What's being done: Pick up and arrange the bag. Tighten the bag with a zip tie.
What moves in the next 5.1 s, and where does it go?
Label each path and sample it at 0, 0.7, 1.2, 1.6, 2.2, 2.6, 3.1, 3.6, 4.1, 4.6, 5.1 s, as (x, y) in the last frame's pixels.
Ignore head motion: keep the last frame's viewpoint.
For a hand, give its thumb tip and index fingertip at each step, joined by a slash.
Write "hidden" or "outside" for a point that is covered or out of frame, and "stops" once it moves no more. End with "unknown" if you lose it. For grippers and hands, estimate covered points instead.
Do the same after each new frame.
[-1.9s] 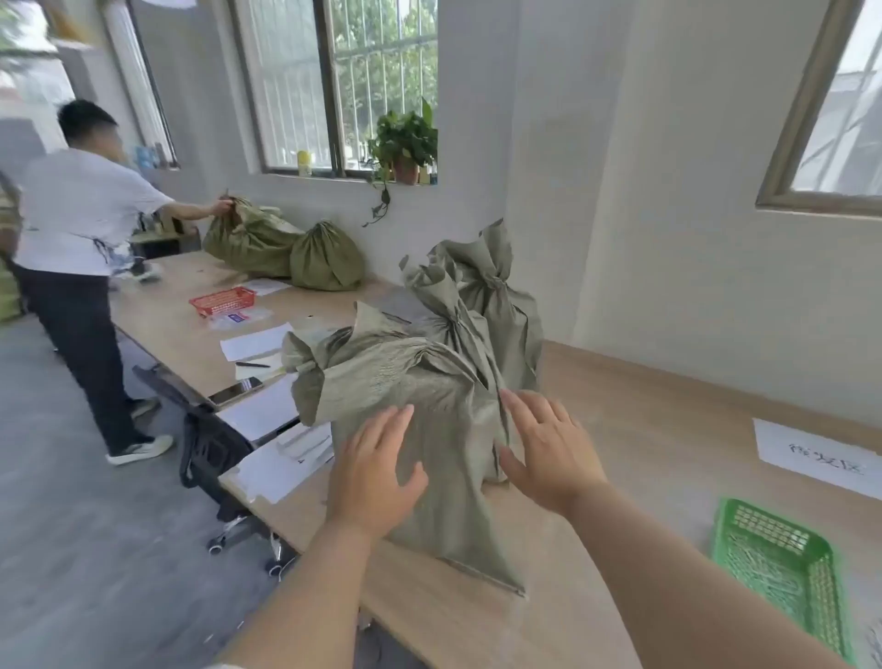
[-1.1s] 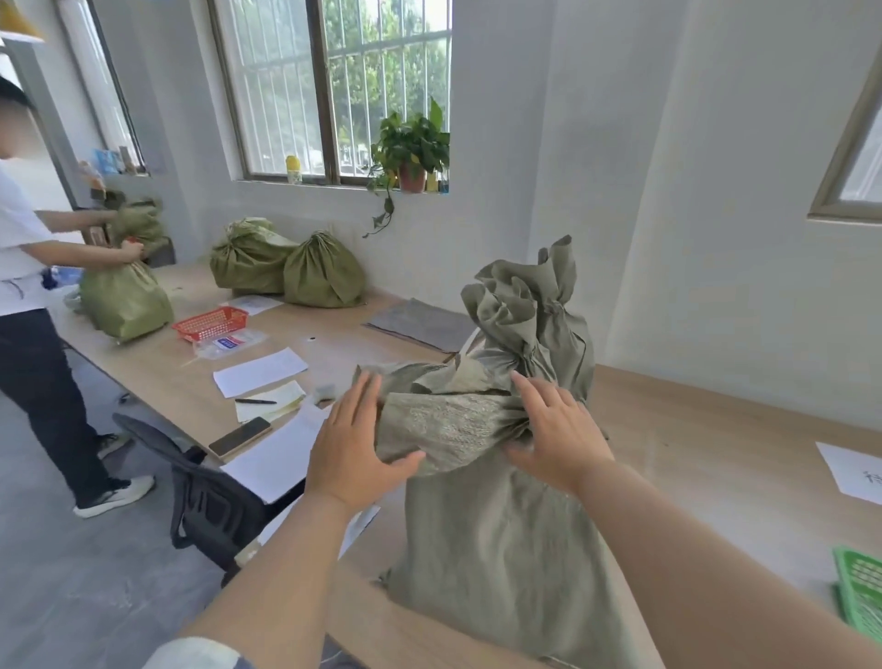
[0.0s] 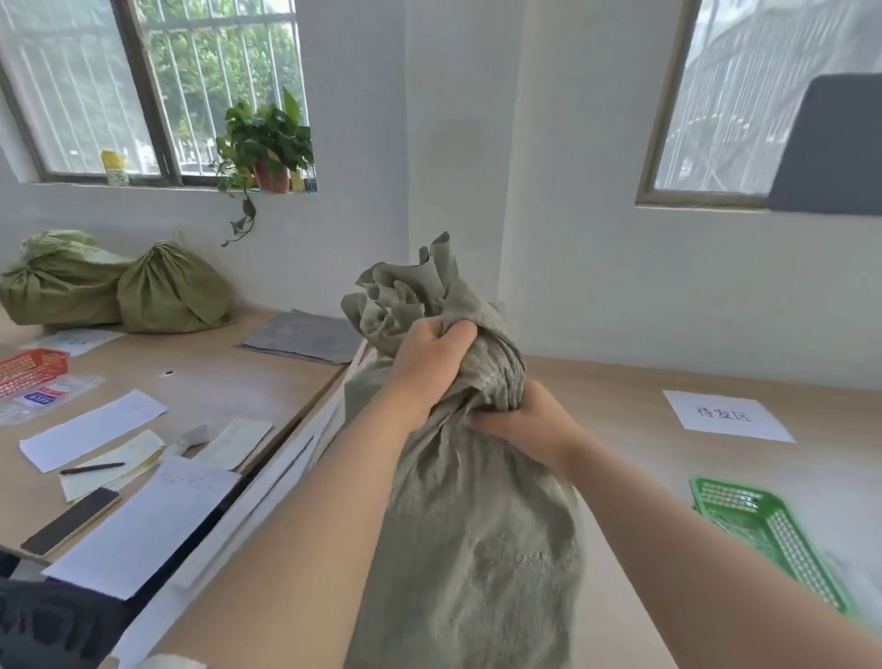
gray-green woven sack: (475, 510) (705, 543) (801, 571) (769, 561) (762, 531) (757, 525) (736, 522) (725, 508) (731, 518) (743, 530) (754, 542)
left hand: (473, 329)/(455, 349) (806, 355)/(739, 326) outside (814, 483)/(849, 477) (857, 432)/(844, 459) (859, 435)/(815, 430) (821, 442)/(794, 431) (823, 445)/(785, 432) (807, 443)/(793, 436) (830, 447)/(808, 452) (848, 455)/(817, 474)
right hand: (465, 421)/(463, 399) (738, 419)/(710, 401) (878, 426)/(851, 403) (818, 412)/(836, 393) (832, 429)/(806, 424) outside/(880, 519) outside outside outside outside outside

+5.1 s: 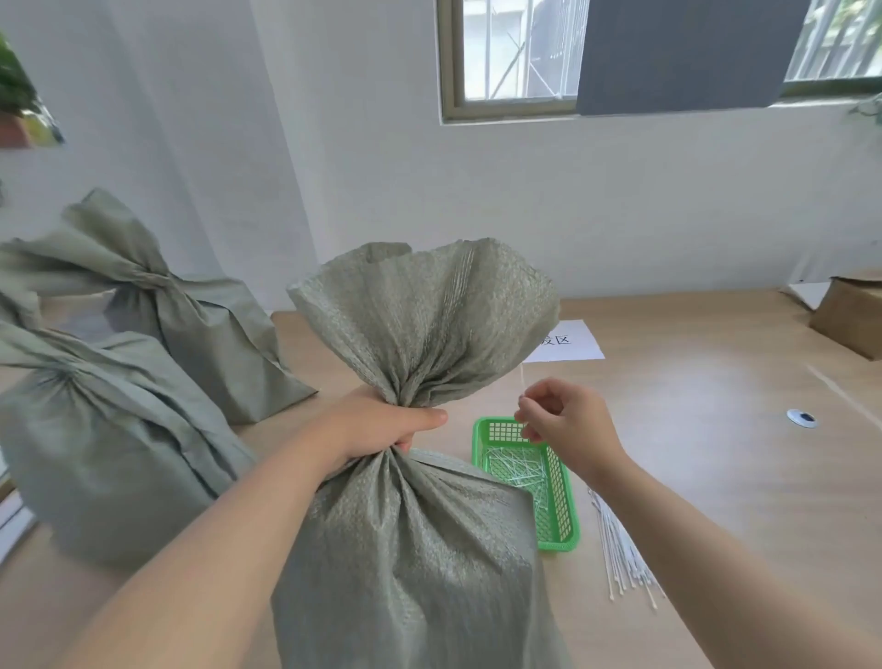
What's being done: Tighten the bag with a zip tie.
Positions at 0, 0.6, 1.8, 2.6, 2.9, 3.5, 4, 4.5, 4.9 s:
gray-green woven sack: (407, 510) (347, 543) (356, 526) (344, 537) (348, 547) (351, 550) (352, 556) (351, 555) (346, 541)
white zip tie: (522, 389) (423, 416) (436, 399) (386, 430) (366, 428) (364, 443) (364, 441) (364, 439) (351, 453)
left hand: (449, 411)/(398, 445) (399, 409)/(352, 456) (365, 402)/(377, 423) (361, 408)/(368, 418) (360, 415)/(355, 397) (364, 430)/(369, 388) (364, 443)/(366, 397) (377, 455)/(370, 401) (358, 455)/(337, 437)
right hand: (528, 406)/(524, 411) (428, 415)/(422, 428) (416, 403)/(413, 401) (397, 423)/(390, 427) (375, 415)/(369, 427) (371, 455)/(361, 440) (384, 435)/(374, 462) (375, 446)/(362, 448) (367, 454)/(355, 458)

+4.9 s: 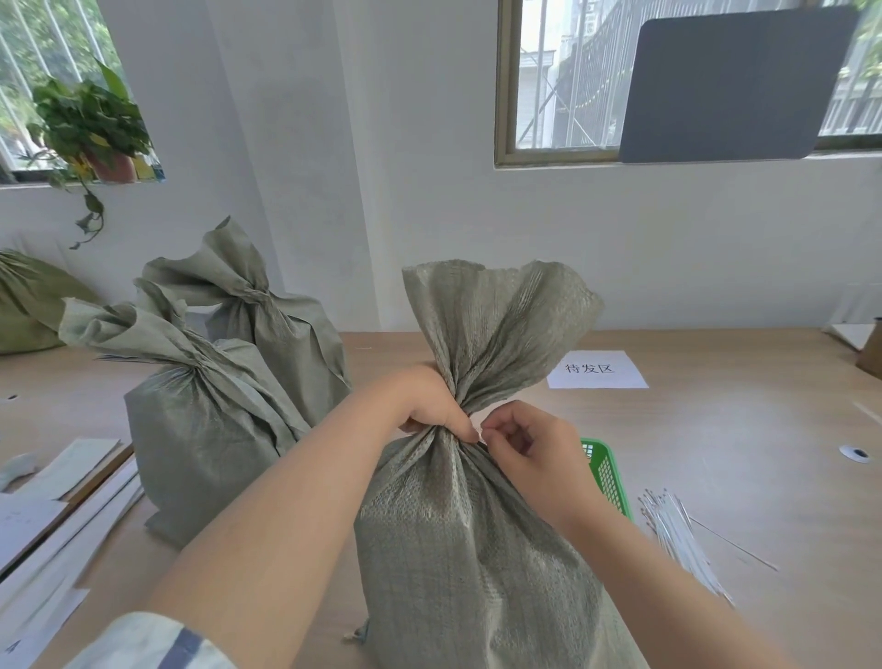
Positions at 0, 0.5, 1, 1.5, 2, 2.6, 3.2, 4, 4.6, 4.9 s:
gray-green woven sack: (471, 510) (462, 509) (453, 514) (465, 523) (469, 522) (468, 516) stops
white zip tie: (480, 435) (474, 435) (468, 436) (462, 437) (475, 437) (473, 439) (466, 445) stops
left hand: (481, 438)/(458, 425) (472, 432)/(469, 420) (462, 446)/(469, 433) (473, 424)/(475, 425) (481, 457)/(487, 439) (475, 437)/(466, 442) (472, 442)/(467, 450) (475, 450)/(481, 451) (478, 448)/(479, 452) (477, 451)/(474, 457)
right hand: (492, 437)/(485, 437) (427, 467)/(471, 453) (447, 436)/(471, 454) (477, 417)/(494, 446) (477, 428)/(493, 461) (485, 442)/(475, 434) (480, 437)/(475, 437) stops

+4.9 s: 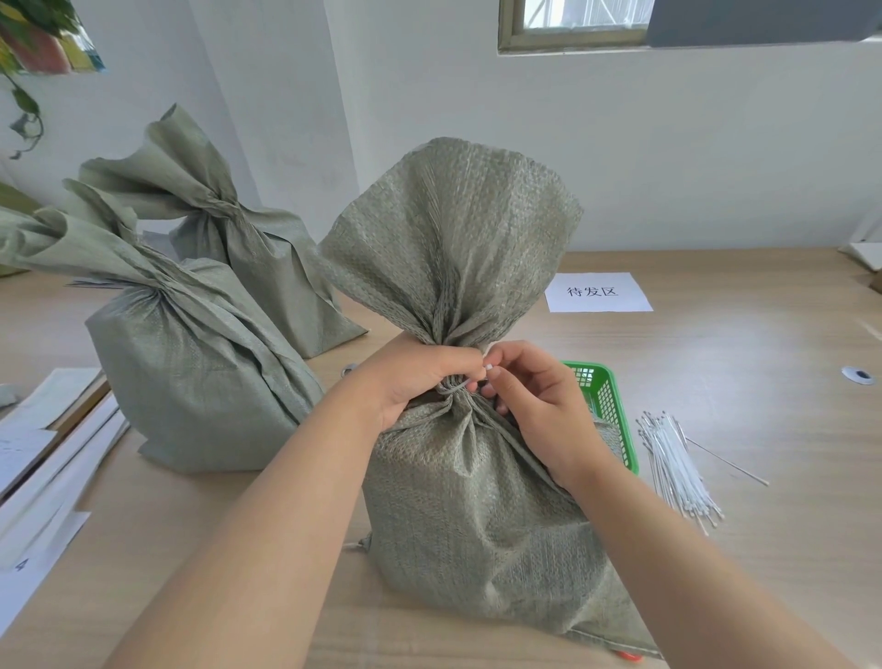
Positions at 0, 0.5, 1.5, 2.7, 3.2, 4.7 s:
gray-green woven sack: (466, 448) (465, 449) (466, 449) (467, 451) (462, 461) (479, 466)
left hand: (482, 379)/(479, 386) (485, 379)/(481, 387) (485, 380)/(481, 387) (492, 376)/(488, 372) (498, 399)/(493, 381) (486, 398)/(495, 382)
right hand: (487, 371)/(480, 369) (487, 371)/(482, 369) (486, 371)/(481, 370) (490, 381)/(487, 382) (494, 381)/(496, 398) (493, 380)/(486, 387)

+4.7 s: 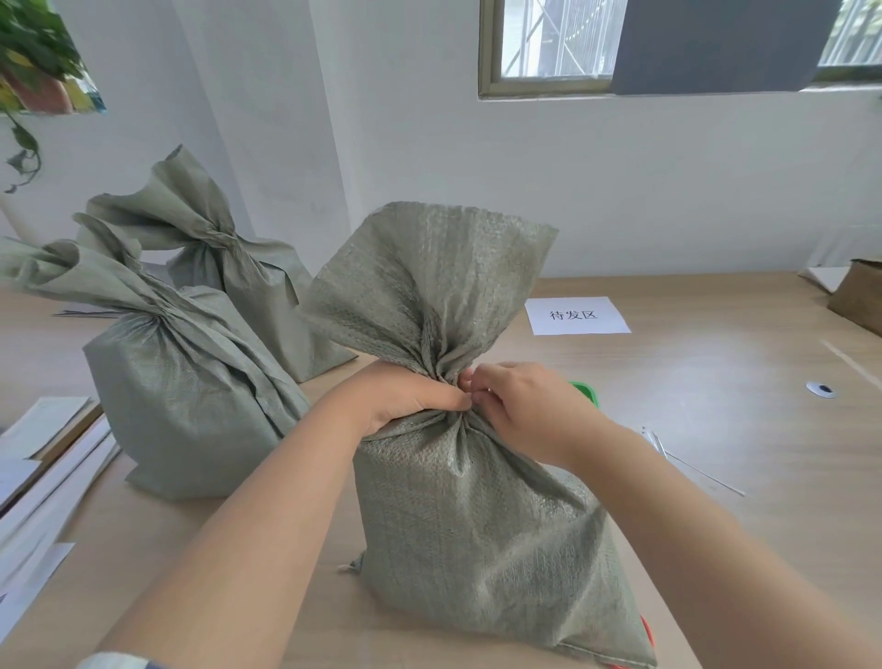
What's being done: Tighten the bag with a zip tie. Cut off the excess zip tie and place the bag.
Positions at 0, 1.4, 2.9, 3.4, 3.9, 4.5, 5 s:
gray-green woven sack: (466, 472) (468, 482) (476, 442) (471, 439) (466, 437) (465, 448) (466, 445)
white zip tie: (467, 390) (460, 397) (510, 366) stops
red-handled scissors: (646, 635) (646, 635) (646, 635) (645, 591) (643, 556) (648, 408) (573, 424)
left hand: (471, 409)/(479, 394) (470, 414)/(469, 391) (485, 395)/(461, 385) unknown
right hand: (476, 391)/(471, 398) (471, 404)/(496, 420) (642, 594)/(622, 581) (617, 615)/(612, 615) (621, 600)/(632, 613) (599, 400)/(624, 424) (517, 416)/(542, 446)

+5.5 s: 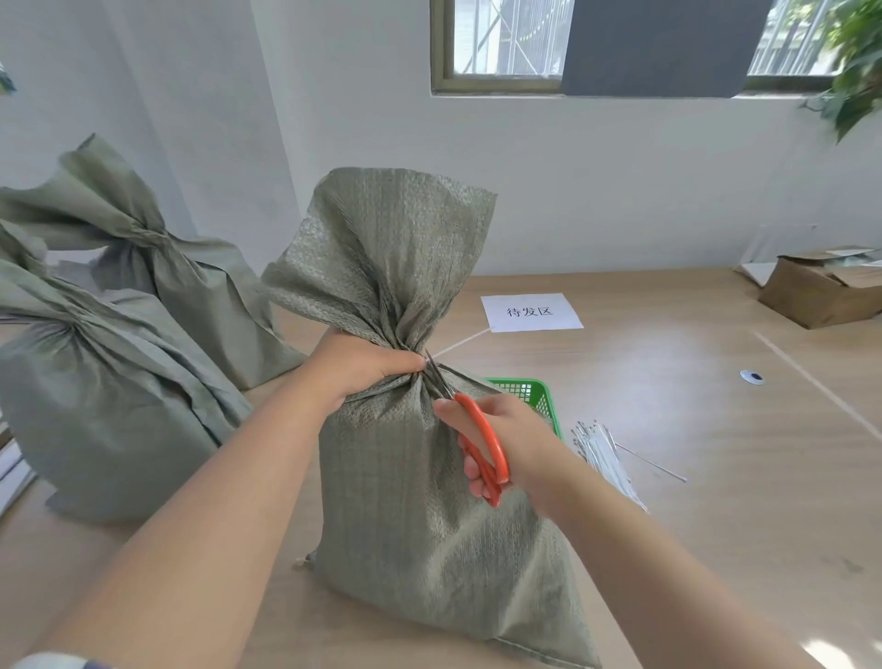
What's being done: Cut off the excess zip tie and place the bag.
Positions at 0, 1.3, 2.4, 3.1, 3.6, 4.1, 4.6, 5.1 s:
gray-green woven sack: (413, 448) (420, 445) (418, 433) (418, 435) (412, 448) (408, 456) (402, 448) (366, 292)
red-handled scissors: (469, 425) (548, 412) (584, 575) (586, 600) (585, 607) stops
left hand: (428, 362)/(410, 335) (416, 370)/(391, 349) (406, 370)/(388, 357) (401, 377)/(382, 366) (398, 371)/(369, 353) (311, 437)/(337, 408) (336, 505)/(346, 448) (287, 323)/(310, 298)
right hand: (433, 406)/(457, 438) (520, 393)/(554, 428) (588, 588)/(601, 596) (574, 579)/(582, 581) (496, 402)/(486, 378) (497, 489)/(516, 404) (482, 499)/(498, 433) (454, 311)/(471, 277)

